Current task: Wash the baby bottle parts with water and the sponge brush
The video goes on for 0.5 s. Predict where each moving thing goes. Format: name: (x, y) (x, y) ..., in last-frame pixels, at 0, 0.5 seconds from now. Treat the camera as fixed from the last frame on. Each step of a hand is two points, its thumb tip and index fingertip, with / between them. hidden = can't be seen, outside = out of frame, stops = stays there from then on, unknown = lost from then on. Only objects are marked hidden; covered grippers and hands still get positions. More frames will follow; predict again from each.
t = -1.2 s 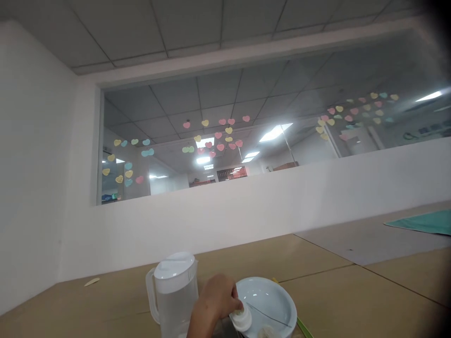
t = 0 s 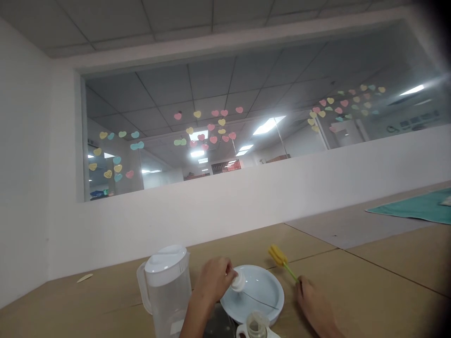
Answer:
white bottle collar with nipple: (238, 282) (241, 264)
yellow sponge brush with green handle: (289, 269) (277, 263)
left hand: (233, 271)/(232, 273) (235, 257)/(236, 260)
right hand: (299, 282)/(294, 288) (289, 278)/(285, 282)

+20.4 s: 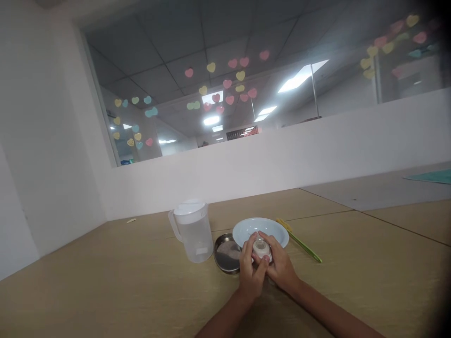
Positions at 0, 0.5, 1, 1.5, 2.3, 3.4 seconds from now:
clear dome bottle cap: (261, 243) (260, 244) (259, 241) (262, 243) (264, 242) (269, 238)
left hand: (265, 254)/(257, 233) (264, 254)/(256, 234) (263, 260)/(246, 230) (272, 266)/(254, 233) (273, 267)/(255, 234) (273, 270)/(257, 234)
right hand: (256, 253)/(257, 232) (256, 251)/(257, 233) (281, 234)/(270, 230) (266, 248)/(262, 242) (268, 249)/(263, 240) (280, 242)/(272, 229)

